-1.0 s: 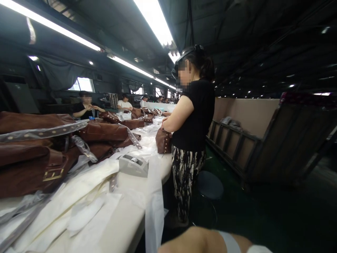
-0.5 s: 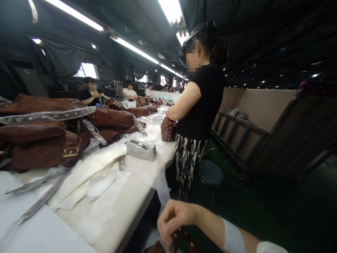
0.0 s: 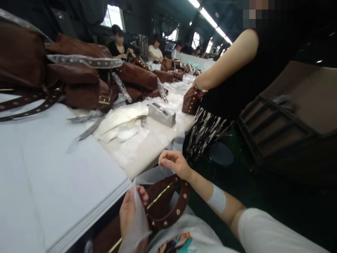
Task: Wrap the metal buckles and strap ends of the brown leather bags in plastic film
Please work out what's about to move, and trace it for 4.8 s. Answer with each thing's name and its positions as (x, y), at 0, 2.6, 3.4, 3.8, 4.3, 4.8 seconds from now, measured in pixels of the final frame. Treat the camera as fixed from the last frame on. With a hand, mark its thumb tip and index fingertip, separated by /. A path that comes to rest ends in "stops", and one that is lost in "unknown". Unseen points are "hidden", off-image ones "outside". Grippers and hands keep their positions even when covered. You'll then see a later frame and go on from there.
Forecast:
brown leather bag with gold zipper and studded strap: (150, 209) (146, 224) (129, 233) (150, 207) (165, 189) (144, 216)
clear plastic film sleeve: (141, 193) (85, 209) (109, 196) (118, 184) (128, 180) (89, 202)
left hand: (138, 193)/(142, 194) (108, 194)/(107, 192) (95, 196)/(94, 192) (111, 195)/(108, 188) unknown
right hand: (160, 165)/(160, 170) (170, 156)/(163, 160) (140, 180)/(142, 181) (158, 165)/(160, 167) (147, 177)/(149, 176) (147, 150)/(136, 143)

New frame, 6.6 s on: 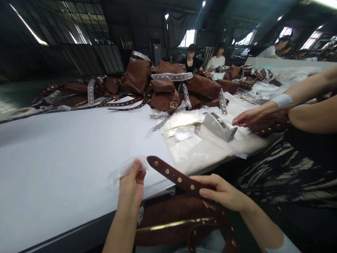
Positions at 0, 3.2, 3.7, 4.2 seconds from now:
brown leather bag with gold zipper and studded strap: (174, 223) (261, 198) (241, 186) (259, 199)
clear plastic film sleeve: (126, 174) (335, 182) (263, 160) (253, 135)
right hand: (199, 192)/(186, 178) (294, 171)/(258, 166) unknown

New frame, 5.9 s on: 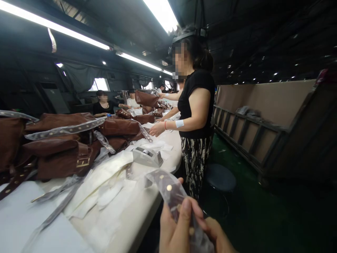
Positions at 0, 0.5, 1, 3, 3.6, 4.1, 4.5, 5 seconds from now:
brown leather bag with gold zipper and studded strap: (182, 214) (179, 234) outside outside outside outside (193, 232) outside
clear plastic film sleeve: (168, 188) (176, 186) (182, 185) (204, 215) (208, 197) (209, 200) (211, 203) (193, 190)

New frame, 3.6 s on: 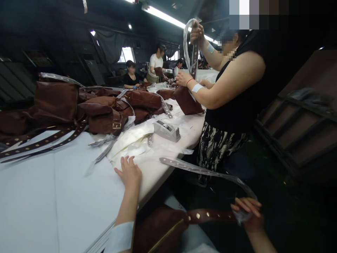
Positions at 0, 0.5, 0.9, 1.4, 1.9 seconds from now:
brown leather bag with gold zipper and studded strap: (161, 231) (181, 212) (198, 196) (175, 207) (187, 188)
clear plastic film sleeve: (219, 176) (220, 178) (221, 181) (206, 166) (187, 178)

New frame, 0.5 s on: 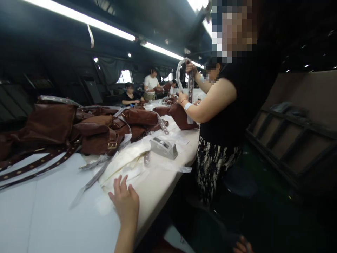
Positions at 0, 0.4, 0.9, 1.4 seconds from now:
brown leather bag with gold zipper and studded strap: (183, 245) (201, 222) (176, 238) (188, 212)
clear plastic film sleeve: (222, 198) (224, 202) (206, 185) (188, 200)

